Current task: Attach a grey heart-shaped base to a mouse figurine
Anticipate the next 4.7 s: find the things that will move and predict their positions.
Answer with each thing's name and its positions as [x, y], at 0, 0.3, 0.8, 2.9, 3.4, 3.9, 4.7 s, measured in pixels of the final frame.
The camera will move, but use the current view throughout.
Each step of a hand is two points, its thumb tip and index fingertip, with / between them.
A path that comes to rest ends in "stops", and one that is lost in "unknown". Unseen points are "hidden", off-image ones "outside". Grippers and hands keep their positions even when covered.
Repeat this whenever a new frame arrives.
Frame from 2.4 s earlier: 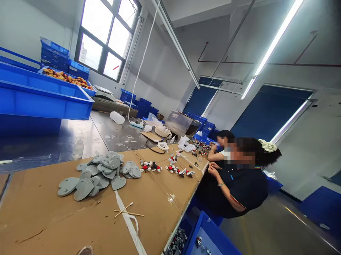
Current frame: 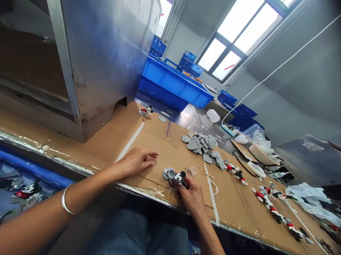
mouse figurine with red shorts: [177, 178] [178, 176] [180, 179] [183, 219] [187, 245] outside outside
grey heart-shaped base: [167, 174] [167, 174] [166, 182] [176, 204] [184, 220] [187, 249] [189, 251]
left hand: [154, 162]/[159, 155] [153, 169]/[158, 160] [165, 180]/[166, 171] [176, 217]/[186, 209] unknown
right hand: [174, 179]/[174, 182] [174, 177]/[174, 178] [175, 183]/[170, 180] [184, 207]/[180, 213] [196, 224]/[192, 230] outside outside

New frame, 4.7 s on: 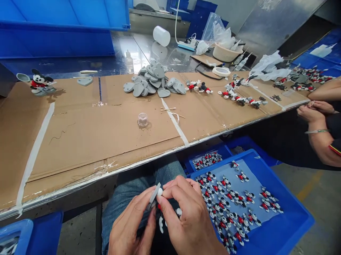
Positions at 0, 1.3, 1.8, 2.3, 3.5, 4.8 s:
mouse figurine with red shorts: [160, 210] [172, 252] [171, 246] [164, 252] [162, 254] [169, 254]
grey heart-shaped base: [155, 193] [164, 228] [166, 221] [162, 234] [164, 235] [166, 229]
left hand: [152, 210]/[159, 193] [162, 242]/[173, 237] [163, 240]/[174, 230] [160, 241]/[170, 232] [148, 238]/[162, 249] [151, 233]/[165, 242]
right hand: [166, 194]/[162, 204] [175, 230]/[166, 219] [176, 223]/[169, 222] [174, 238]/[164, 232] [175, 238]/[163, 233] [177, 228]/[168, 227]

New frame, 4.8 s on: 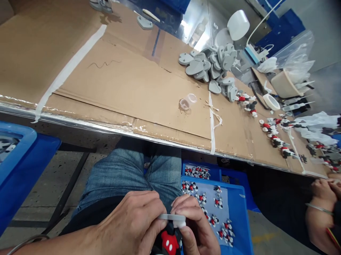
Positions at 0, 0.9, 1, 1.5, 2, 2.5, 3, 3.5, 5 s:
mouse figurine with red shorts: [170, 242] [168, 241] [168, 241] [168, 241] [168, 240] [168, 238] [168, 239] [167, 237] [184, 242]
grey heart-shaped base: [173, 217] [171, 216] [171, 216] [171, 216] [171, 216] [171, 214] [172, 216] [170, 214] [182, 219]
left hand: [159, 213]/[164, 226] [158, 211]/[165, 227] [158, 210]/[165, 224] [158, 211]/[164, 226] [158, 210]/[164, 226] [157, 210]/[163, 227] [157, 213]/[163, 227] [158, 208]/[163, 225] [175, 217]/[177, 227]
right hand: [186, 223]/[175, 217] [185, 222]/[174, 216] [185, 222]/[174, 215] [186, 224]/[174, 216] [185, 223]/[174, 216] [186, 221]/[174, 215] [187, 222]/[174, 214] [185, 221]/[173, 214] [193, 238]/[191, 213]

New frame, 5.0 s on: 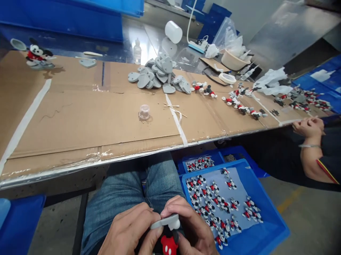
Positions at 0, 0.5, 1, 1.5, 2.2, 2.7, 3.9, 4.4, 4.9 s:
mouse figurine with red shorts: [169, 244] [164, 243] [164, 244] [164, 245] outside [166, 252] outside [176, 253] [182, 244]
grey heart-shaped base: [165, 222] [166, 220] [166, 222] [165, 222] [168, 233] [167, 231] [168, 237] [175, 238] [177, 225]
left hand: [158, 223]/[163, 232] [152, 227]/[158, 236] [151, 236]/[159, 236] [151, 226]/[158, 240] [153, 229]/[162, 242] [158, 231]/[166, 234] outside/[161, 234] unknown
right hand: [178, 236]/[168, 213] [169, 226]/[161, 218] [170, 225]/[161, 227] [165, 225]/[160, 227] [176, 240]/[168, 229] [178, 237]/[169, 227] [183, 254]/[171, 233] outside/[179, 236] [195, 232]/[183, 221]

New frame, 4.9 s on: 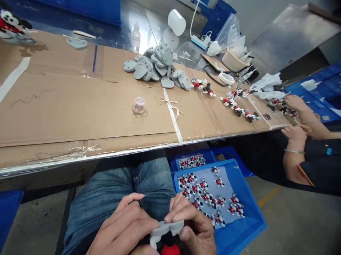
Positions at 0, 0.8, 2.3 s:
mouse figurine with red shorts: [170, 249] outside [167, 254]
left hand: [157, 247]/[158, 232] outside/[161, 239] [158, 251]/[161, 236]
right hand: [185, 238]/[173, 225] [181, 244]/[169, 228] [179, 237]/[167, 225]

